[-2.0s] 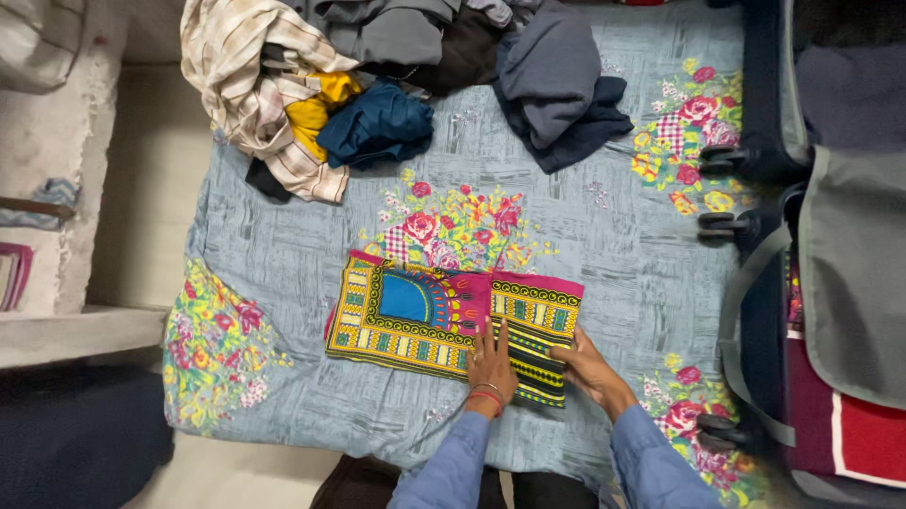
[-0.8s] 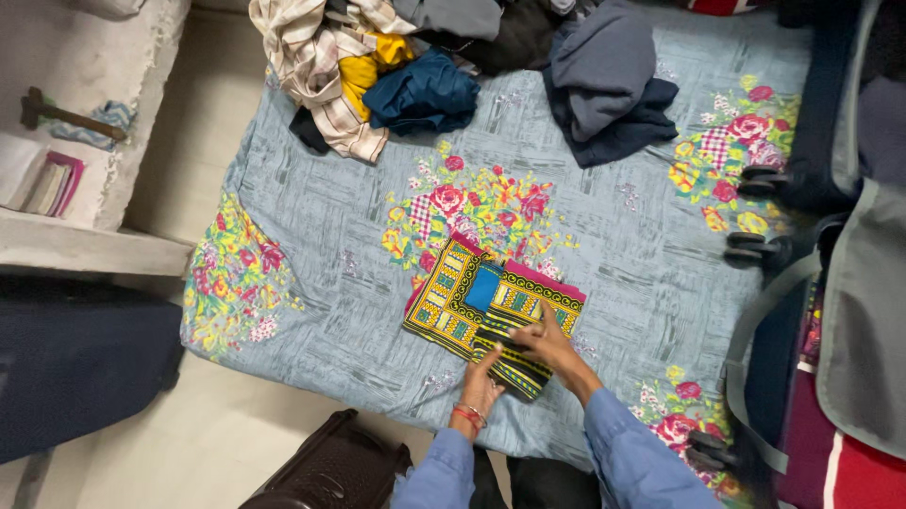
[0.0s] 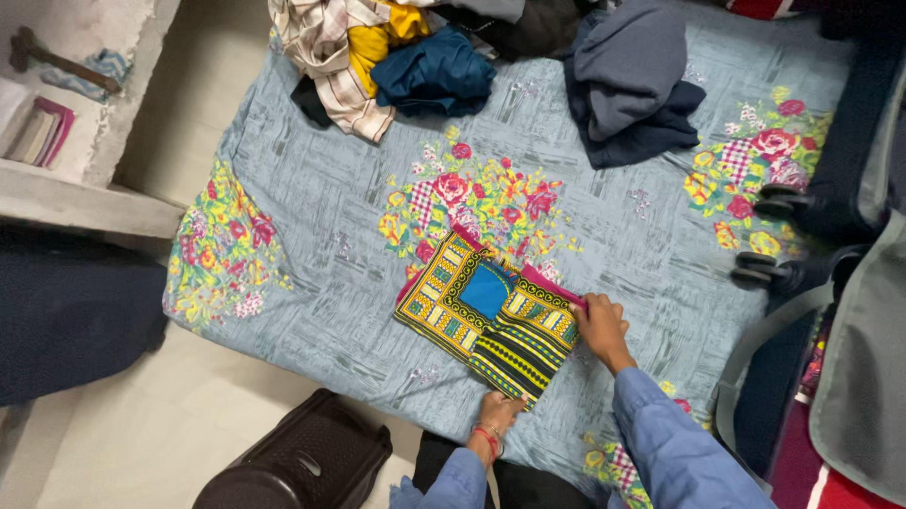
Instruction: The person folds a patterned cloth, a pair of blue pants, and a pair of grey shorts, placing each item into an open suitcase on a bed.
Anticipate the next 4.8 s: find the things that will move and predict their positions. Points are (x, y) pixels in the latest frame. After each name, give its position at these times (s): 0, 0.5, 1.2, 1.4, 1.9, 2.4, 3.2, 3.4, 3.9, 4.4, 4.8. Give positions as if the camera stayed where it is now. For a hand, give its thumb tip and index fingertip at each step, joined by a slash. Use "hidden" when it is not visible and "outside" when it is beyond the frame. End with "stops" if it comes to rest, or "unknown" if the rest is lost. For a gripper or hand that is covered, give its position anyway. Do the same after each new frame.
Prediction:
yellow, black and pink patterned cloth: (493, 317) (488, 318) (496, 311) (493, 312) (497, 317) (519, 326) (497, 314) (493, 308) (495, 316) (488, 338) (510, 368)
left hand: (530, 394)/(528, 398) (481, 365)/(471, 369) (532, 359)/(517, 317) (524, 355)/(511, 315) (518, 364)/(519, 316) (528, 358)/(537, 320) (476, 293)/(472, 265) (476, 300)/(457, 266) (480, 320)/(475, 296) (471, 326)/(481, 313) (496, 360)/(510, 349)
right hand: (573, 310)/(580, 305) (509, 321)/(502, 292) (560, 341)/(594, 319) (550, 352)/(571, 350) (542, 354)/(539, 343) (537, 355)/(536, 348) (520, 332)/(543, 317) (507, 314)/(523, 288) (523, 299)/(571, 280) (534, 325)/(532, 318) (579, 369)/(559, 347)

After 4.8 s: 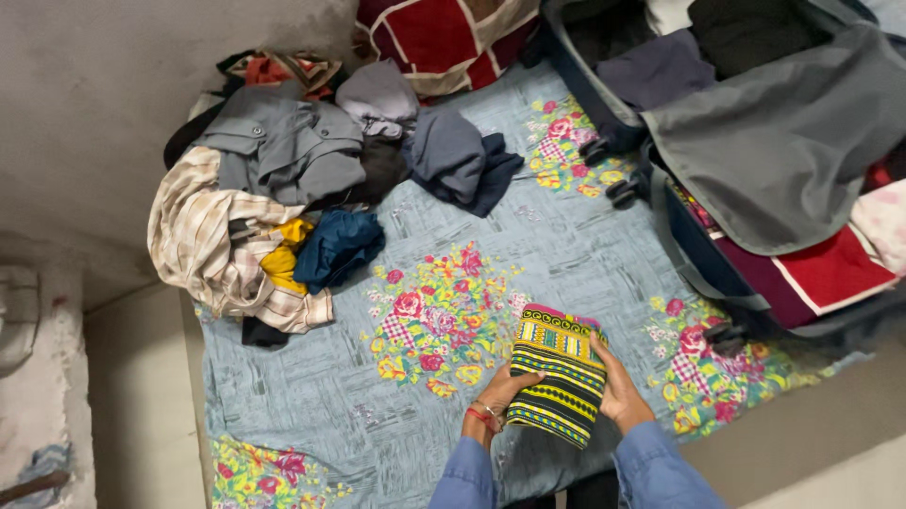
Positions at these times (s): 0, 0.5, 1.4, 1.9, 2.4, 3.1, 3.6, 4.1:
yellow, black and pink patterned cloth: (558, 376) (574, 321) (668, 310) (682, 298) (682, 292) (746, 271) (732, 316) (736, 313)
left hand: (544, 375)/(545, 364) (509, 341)/(547, 329) (668, 328)/(668, 314) (691, 273)/(695, 275) (685, 255)/(690, 260) (759, 248)/(753, 244) (738, 310)/(725, 307) (744, 295)/(723, 286)
right hand: (593, 335)/(571, 337) (633, 318)/(608, 311) (854, 282)/(803, 290) (825, 276)/(794, 268) (821, 259)/(791, 258) (889, 224)/(864, 224) (850, 280)/(830, 274) (846, 244)/(834, 260)

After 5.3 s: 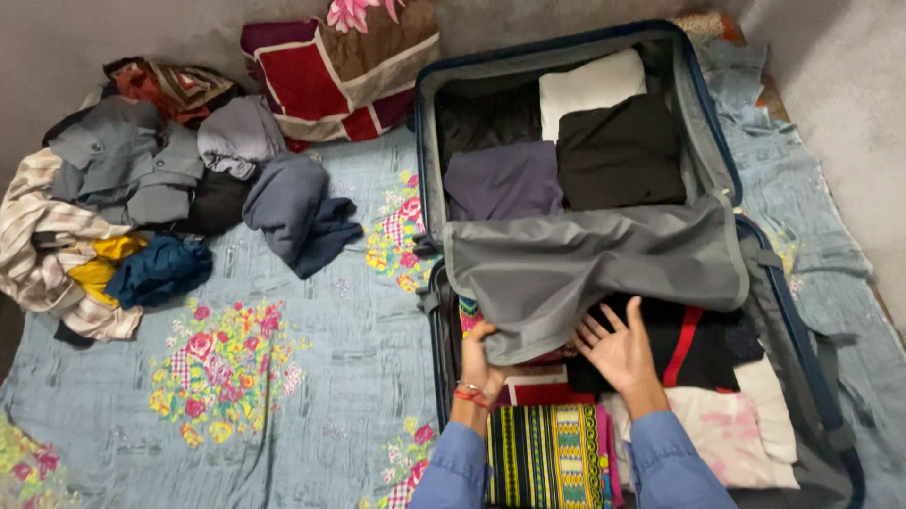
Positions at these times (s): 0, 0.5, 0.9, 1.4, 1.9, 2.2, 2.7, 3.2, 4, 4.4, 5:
grey suitcase divider flap: (587, 271) (590, 211) (561, 131) (561, 131) (561, 131) (561, 131) (561, 131) (561, 131) (558, 146) (560, 156) (550, 159)
left hand: (490, 324)/(504, 317) (471, 198)/(468, 198) (467, 161)/(465, 151) (537, 254)/(515, 221) (581, 235)/(560, 193) (583, 226)/(557, 185) (583, 221)/(557, 181) (584, 219)/(558, 181) (585, 215)/(560, 178) (587, 200)/(558, 160) (587, 207)/(558, 175)
right hand: (637, 300)/(598, 301) (617, 180)/(614, 180) (597, 137)/(588, 135) (638, 209)/(641, 202) (685, 203)/(698, 194) (696, 192)/(704, 185) (692, 182)/(703, 178) (699, 195)/(698, 205) (689, 123)/(679, 139) (678, 68)/(670, 88) (650, 35)/(646, 58)

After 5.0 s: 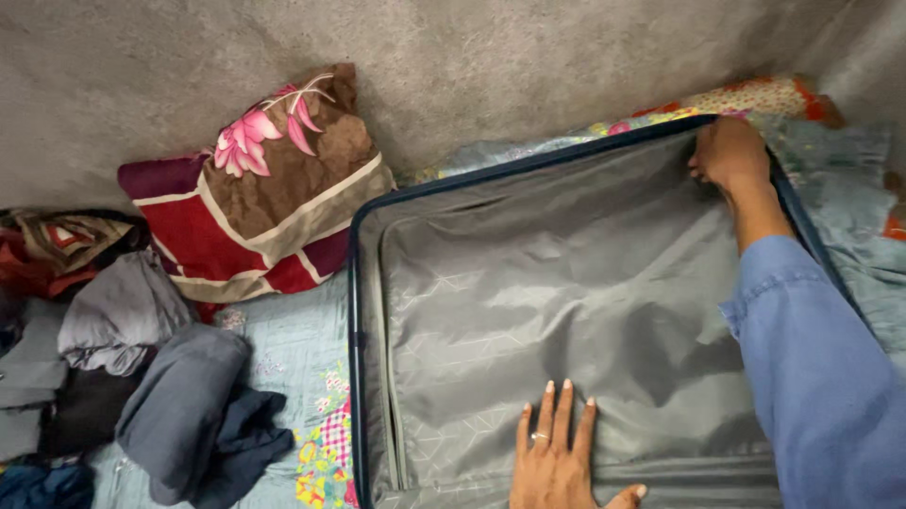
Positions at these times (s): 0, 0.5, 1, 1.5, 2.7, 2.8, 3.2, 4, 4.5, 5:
grey suitcase divider flap: (566, 325) (601, 302) (600, 309) (598, 313) (573, 264) stops
left hand: (640, 491)/(581, 401) (651, 488)/(590, 398) (610, 450)/(594, 404) (627, 451)/(594, 400) (585, 499)/(526, 449) outside/(519, 487) outside outside outside outside
right hand: (702, 134)/(698, 163) (459, 207)/(466, 205) (387, 265)/(389, 261) (435, 477)/(442, 470) outside outside outside outside outside outside

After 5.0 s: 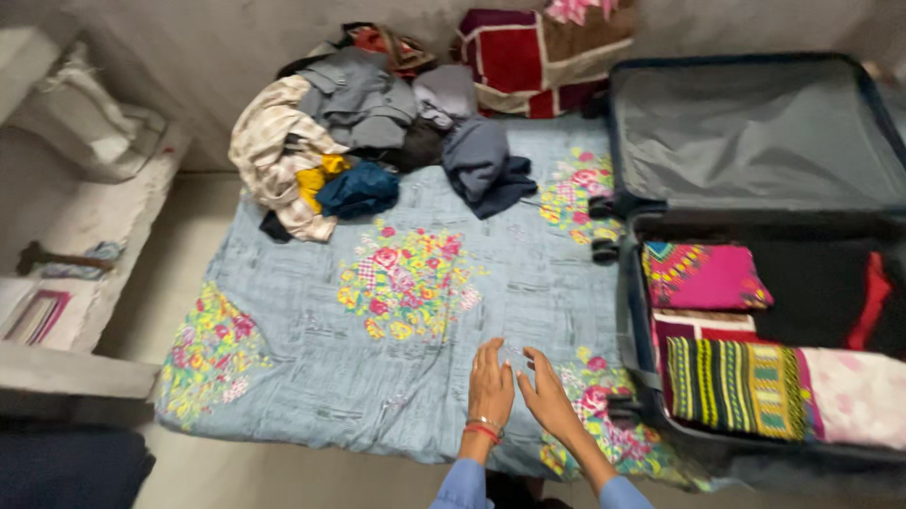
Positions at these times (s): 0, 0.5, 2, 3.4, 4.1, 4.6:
teal blue pants: (358, 191) (358, 191) (358, 191) (400, 281) (399, 288) (512, 283)
left hand: (505, 364)/(500, 340) (437, 348)/(428, 328) (337, 213)/(339, 198) (395, 298)/(401, 314) (402, 313)/(403, 305) (511, 336)/(520, 322)
right hand: (517, 373)/(525, 347) (455, 357)/(461, 331) (377, 291)/(386, 279) (448, 319)/(442, 323) (480, 325)/(489, 316) (566, 273)/(568, 259)

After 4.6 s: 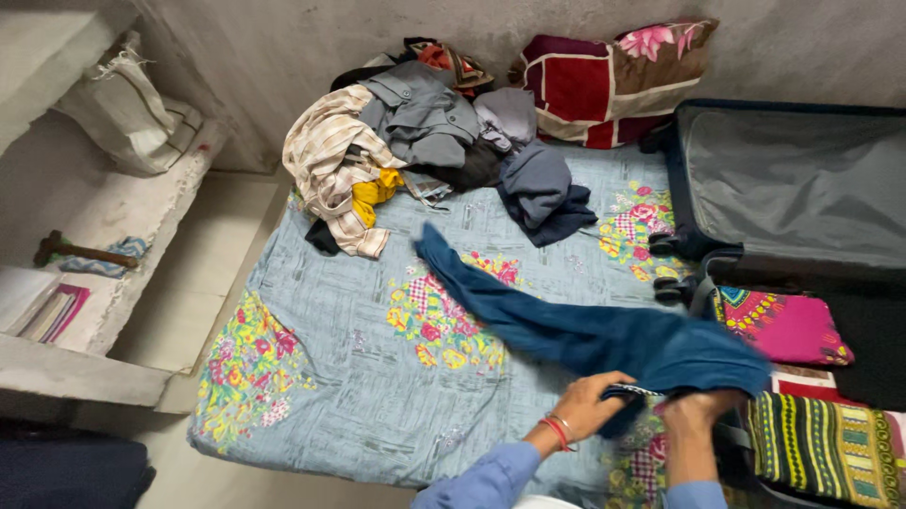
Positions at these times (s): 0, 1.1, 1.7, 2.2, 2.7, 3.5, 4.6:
teal blue pants: (609, 336) (557, 356) (486, 320) (467, 340) (466, 329) (427, 336) (457, 347)
left hand: (624, 401)/(631, 385) (449, 388)/(446, 385) (361, 325)/(354, 325) (376, 376)/(378, 395) (343, 340)/(349, 345) (417, 353)/(439, 370) (358, 344)/(369, 338)
right hand: (684, 336)/(680, 319) (512, 357)/(526, 346) (401, 265)/(419, 252) (473, 385)/(467, 403) (486, 346)/(484, 351) (451, 346)/(447, 349) (655, 360)/(652, 347)

